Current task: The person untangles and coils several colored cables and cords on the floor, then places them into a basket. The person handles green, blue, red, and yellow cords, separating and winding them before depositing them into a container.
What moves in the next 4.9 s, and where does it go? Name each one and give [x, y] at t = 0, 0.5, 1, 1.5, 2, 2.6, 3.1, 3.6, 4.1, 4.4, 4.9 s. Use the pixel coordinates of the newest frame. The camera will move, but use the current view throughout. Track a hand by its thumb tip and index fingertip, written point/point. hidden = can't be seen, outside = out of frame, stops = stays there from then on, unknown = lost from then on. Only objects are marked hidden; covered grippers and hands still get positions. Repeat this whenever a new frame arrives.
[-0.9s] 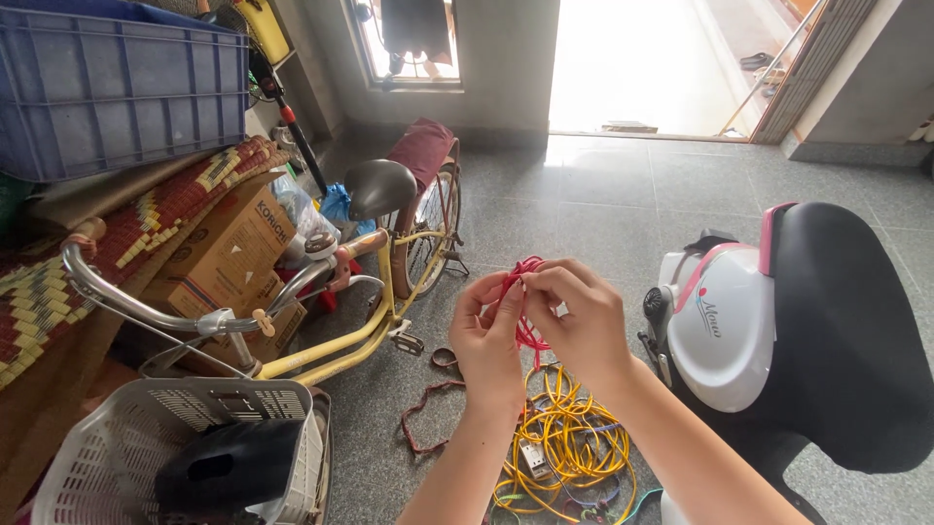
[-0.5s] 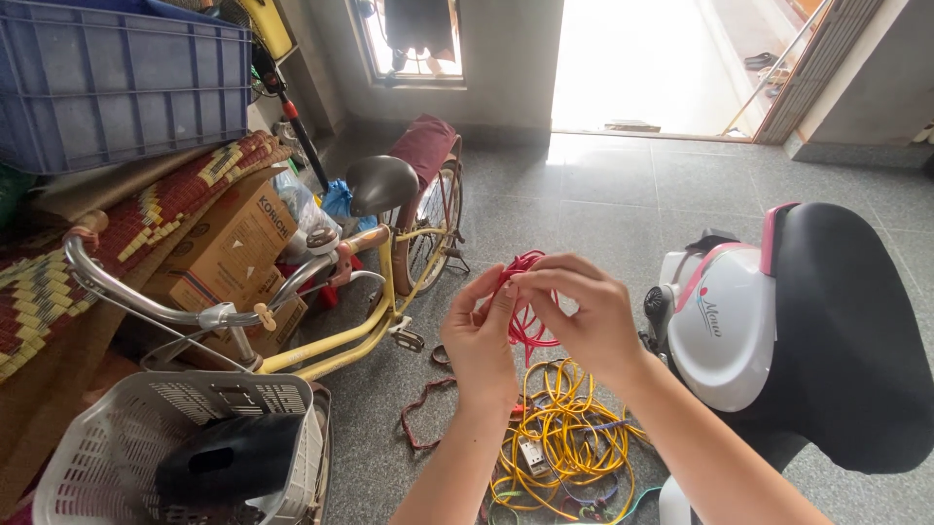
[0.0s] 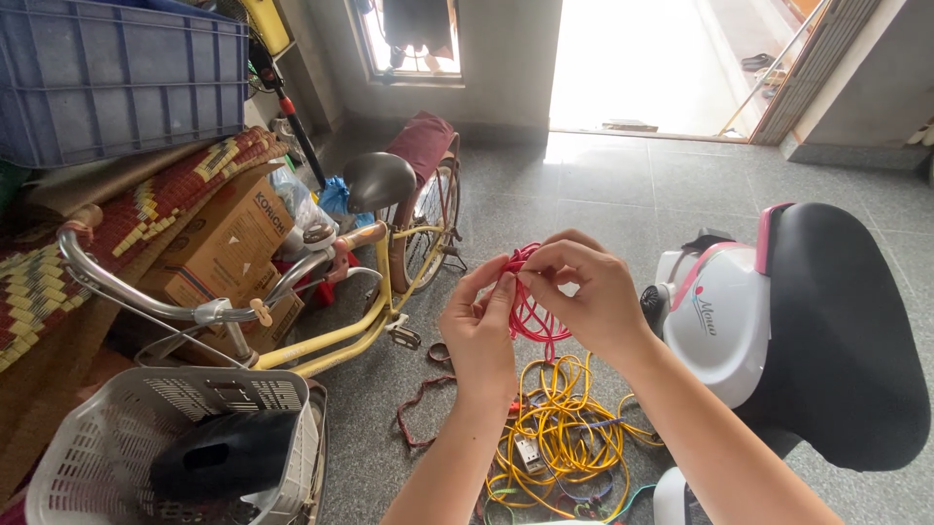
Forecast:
coiled red cable: [534, 300] [538, 317] [518, 306] [499, 299] [484, 286] [486, 295] [497, 291] [508, 319] [513, 330] [526, 340] [425, 387]
left hand: [510, 278]/[502, 256] [520, 284]/[512, 271] [509, 275]/[501, 270] [484, 263]/[480, 252] [477, 257]/[478, 245] [468, 261]/[457, 254] [495, 279]/[480, 245] [508, 278]/[504, 260] [516, 297]/[515, 286] [523, 309]/[522, 313] [396, 359]/[398, 357]
right hand: [525, 278]/[525, 266] [531, 285]/[526, 276] [513, 288]/[515, 279] [488, 254]/[475, 245] [490, 256]/[477, 243] [485, 257]/[470, 243] [496, 255]/[488, 247] [495, 242]/[484, 236] [490, 270]/[494, 264] [488, 260]/[490, 255] [419, 362]/[413, 349]

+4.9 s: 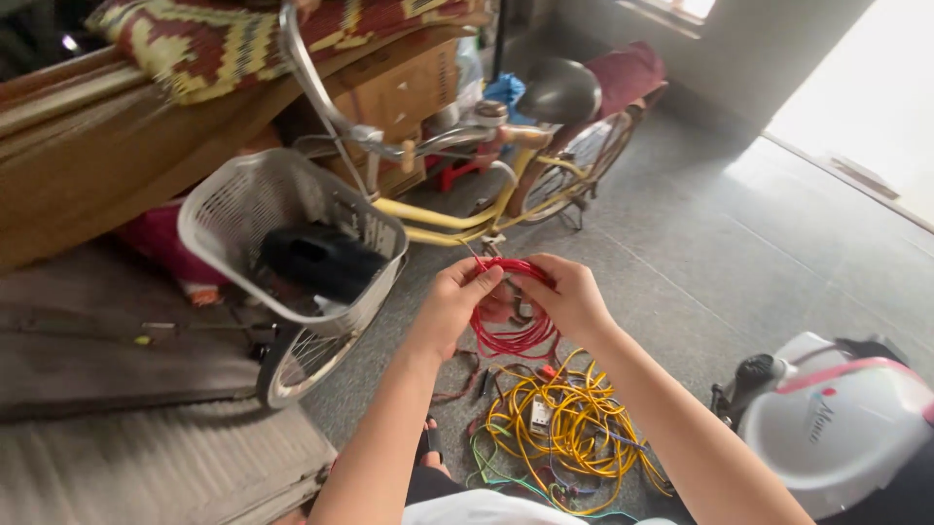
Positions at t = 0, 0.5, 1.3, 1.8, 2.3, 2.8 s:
coiled red cable: [512, 306] [359, 277] [300, 321] [286, 289] stops
left hand: [501, 268]/[501, 267] [336, 250]/[341, 253] [201, 280]/[221, 273] [334, 294]/[313, 288] [360, 238]/[340, 213] [549, 368]/[558, 354]
right hand: [517, 282]/[516, 268] [377, 263]/[373, 256] [307, 321]/[320, 310] [334, 292]/[329, 277] [521, 306]/[516, 289] [608, 375]/[603, 365]

